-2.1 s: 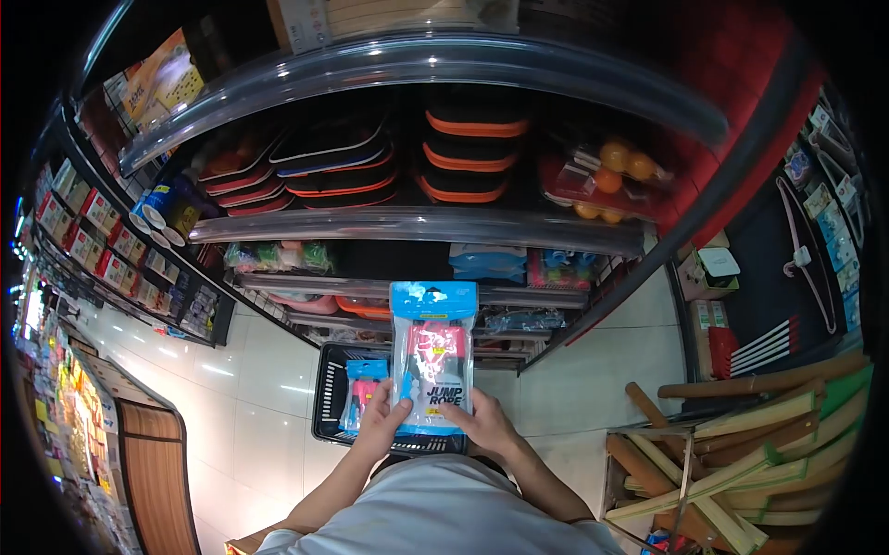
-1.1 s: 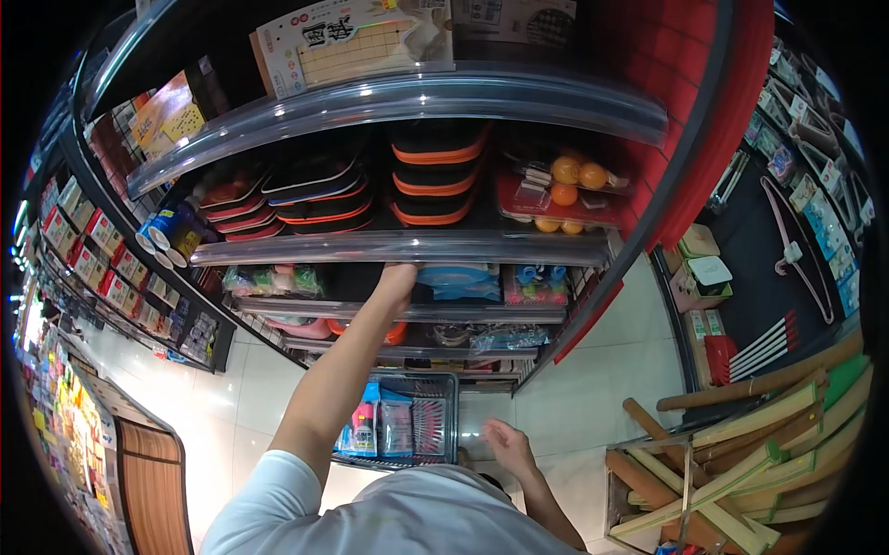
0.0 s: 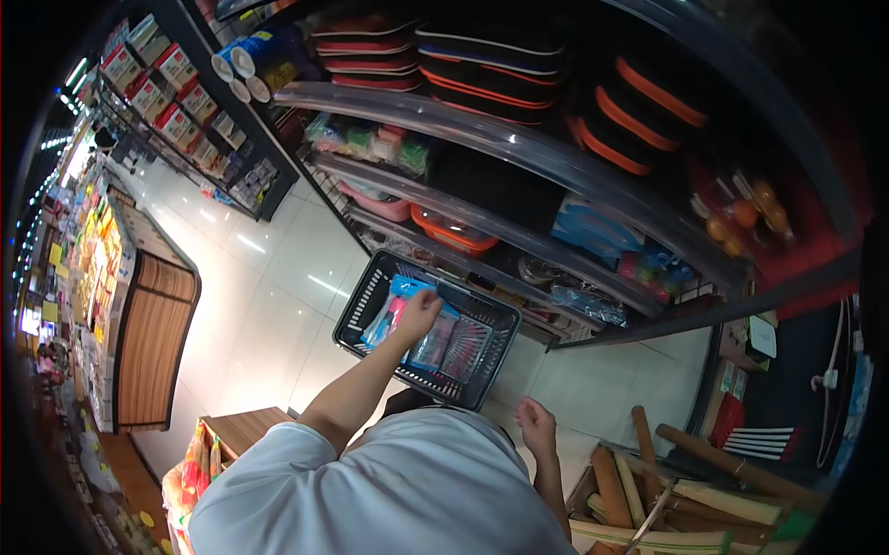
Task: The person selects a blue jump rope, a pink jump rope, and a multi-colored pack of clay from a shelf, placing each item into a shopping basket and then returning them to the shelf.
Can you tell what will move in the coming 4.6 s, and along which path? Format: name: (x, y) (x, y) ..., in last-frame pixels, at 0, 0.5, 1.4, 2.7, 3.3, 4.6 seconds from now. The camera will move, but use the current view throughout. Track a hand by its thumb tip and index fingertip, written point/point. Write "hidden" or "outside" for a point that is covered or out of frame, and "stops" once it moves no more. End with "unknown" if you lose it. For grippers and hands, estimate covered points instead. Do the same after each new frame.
pink jump rope in blue-edged bag: (397, 308) (394, 310) (425, 325) (602, 237) (608, 237) (597, 230)
left hand: (439, 302)/(433, 293) (399, 351)/(383, 328) (413, 347)/(407, 343) (577, 235)/(570, 204) (603, 203)/(594, 193) (410, 345)/(408, 324)
right hand: (522, 406)/(522, 399) (515, 399)/(516, 394) (495, 392)/(497, 385) (627, 263)/(621, 254) (638, 244)/(652, 245) (455, 386)/(459, 385)

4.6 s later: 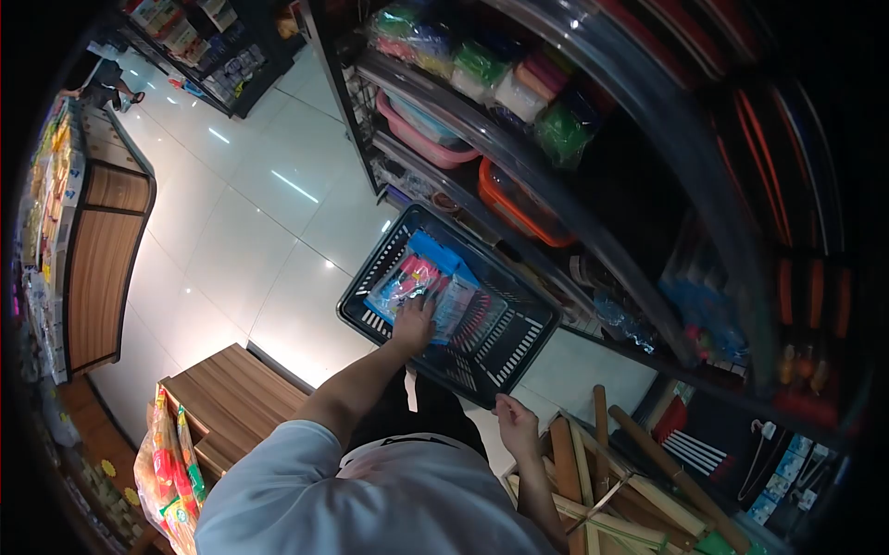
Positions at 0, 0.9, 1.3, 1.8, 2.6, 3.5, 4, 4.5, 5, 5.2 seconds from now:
pink jump rope in blue-edged bag: (449, 302) (483, 327) (531, 319) (570, 328) (642, 240) (638, 233) stops
left hand: (432, 327)/(432, 300) (486, 376)/(481, 370) (537, 424)/(536, 415) (555, 413)/(552, 362) (663, 227)/(655, 190) (652, 215)/(652, 186) (661, 236)/(667, 201) (398, 309)/(385, 288) (399, 306)/(383, 277) (407, 311)/(394, 290)
right hand: (500, 403)/(499, 397) (500, 372)/(496, 357) (535, 377)/(528, 362) (590, 379)/(583, 352) (571, 389)/(566, 371) (553, 389)/(546, 375) (550, 388)/(541, 376) (517, 379)/(510, 369) (485, 396)/(481, 389) (485, 393)/(481, 385)

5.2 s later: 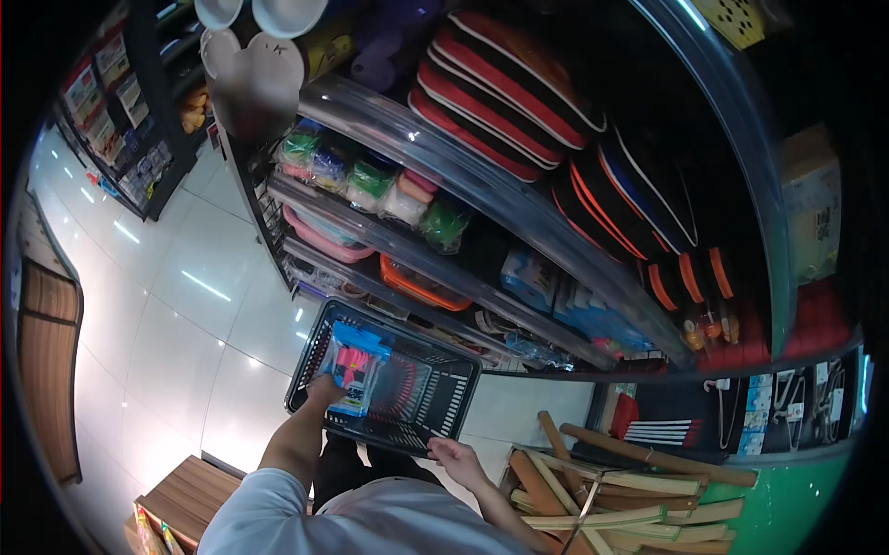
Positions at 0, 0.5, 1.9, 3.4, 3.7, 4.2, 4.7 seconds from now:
pink jump rope in blue-edged bag: (353, 368) (391, 395) (531, 281) (540, 282) stops
pink jump rope in blue-edged bag: hidden (344, 364) (344, 364) (344, 364) (349, 362) (354, 368) (404, 405)
left hand: (345, 395)/(329, 379) (389, 429)/(384, 413) (532, 249)/(528, 238) (342, 392)/(329, 375) (336, 381)/(325, 378) (334, 382)/(326, 377) (379, 434)/(374, 418)
right hand: (435, 446)/(429, 441) (417, 437)/(421, 420) (487, 434)/(481, 423) (432, 445)/(428, 439) (426, 453)/(423, 448) (427, 448)/(425, 441) (411, 429)/(397, 427)

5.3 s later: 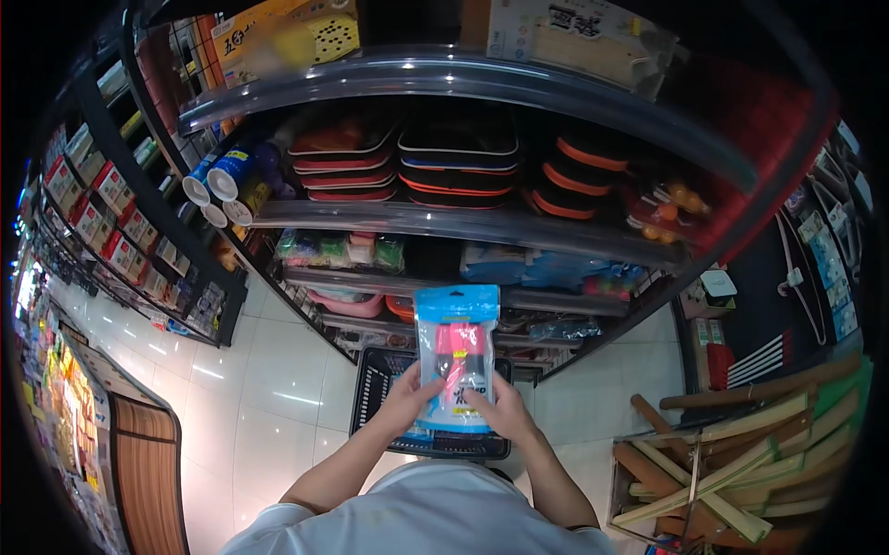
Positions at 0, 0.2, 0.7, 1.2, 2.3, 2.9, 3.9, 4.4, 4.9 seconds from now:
pink jump rope in blue-edged bag: (456, 359) (461, 315) (484, 262) (492, 267) (494, 262) (494, 262) (494, 262) hidden hidden
pink jump rope in blue-edged bag: (416, 404) (416, 404) (416, 404) (416, 404) (417, 405) (416, 404) (454, 339) (475, 272) (490, 262)
left hand: (441, 381)/(442, 363) (448, 337)/(451, 322) (470, 234)/(467, 231) (485, 229)/(479, 222) (404, 426)/(389, 417) (408, 421)/(408, 424) (429, 387)/(427, 368) (454, 276)/(451, 265) (468, 228)/(467, 226)
right hand: (468, 395)/(471, 373) (499, 383)/(501, 361) (495, 421)/(491, 411) (499, 421)/(495, 413) (473, 441)/(473, 439) (461, 435)/(462, 434) (481, 385)/(479, 365) (509, 398)/(502, 387) (507, 410)/(501, 403)

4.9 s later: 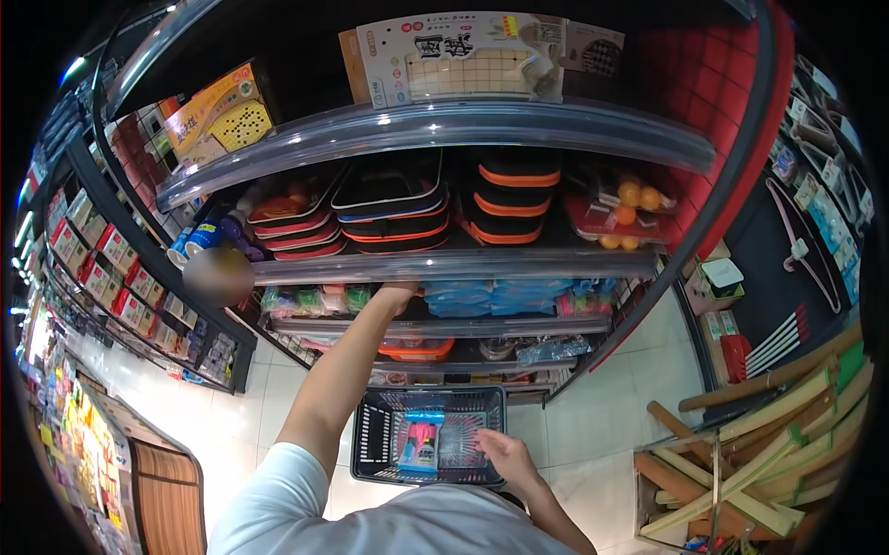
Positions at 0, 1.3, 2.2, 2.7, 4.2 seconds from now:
pink jump rope in blue-edged bag: (421, 443) (421, 443) (422, 440) (425, 437) (460, 294)
left hand: (427, 266)/(429, 264) (403, 456)/(394, 449) (415, 456)/(414, 454) (405, 459)/(407, 450) (429, 284)/(423, 278)
right hand: (483, 441)/(479, 433) (458, 461)/(458, 459) (468, 469)/(469, 466) (440, 466)/(447, 459) (493, 349)/(498, 331)

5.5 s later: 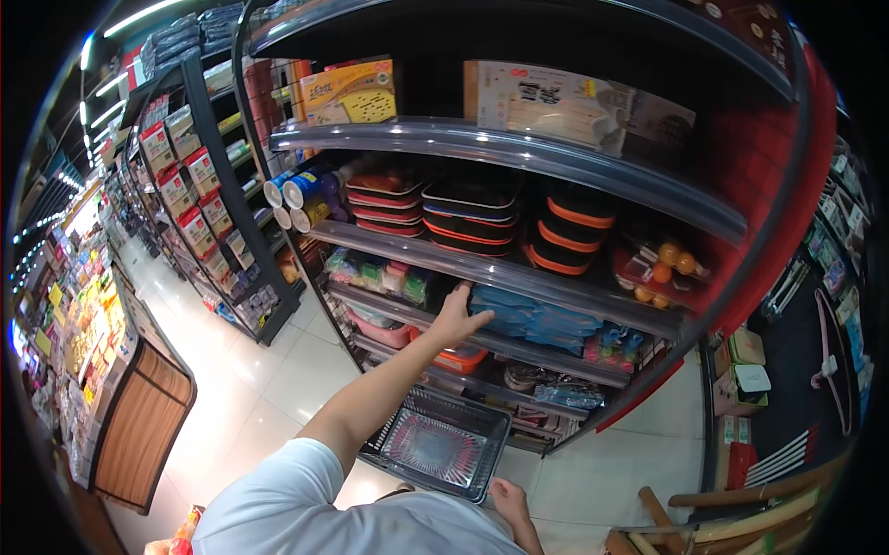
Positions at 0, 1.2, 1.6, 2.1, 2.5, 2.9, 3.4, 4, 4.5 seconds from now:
multi-colored clay pack with green end: (417, 286) (431, 286) (422, 311) (452, 462) (463, 469) (456, 471) (459, 476) (459, 476) hidden
multi-colored clay pack with white end: (393, 277) (393, 277) (393, 277) (393, 277) (393, 277) (393, 277) (393, 277) (400, 280) (409, 390)
left hand: (490, 314)/(474, 278) (305, 435)/(302, 422) (317, 442)/(315, 426) (354, 444)/(356, 426) (353, 443)/(355, 426) (343, 442)/(346, 427) (347, 438)/(351, 422) (335, 405)/(342, 394) (347, 409)/(355, 397)
right hand: (492, 484)/(493, 480) (408, 275)/(444, 276) (405, 334)/(420, 328) (440, 474)/(451, 472) (451, 470)/(467, 478) (442, 462)/(465, 465) (393, 308)/(411, 305) (403, 278)/(404, 288) (414, 427)/(416, 424)

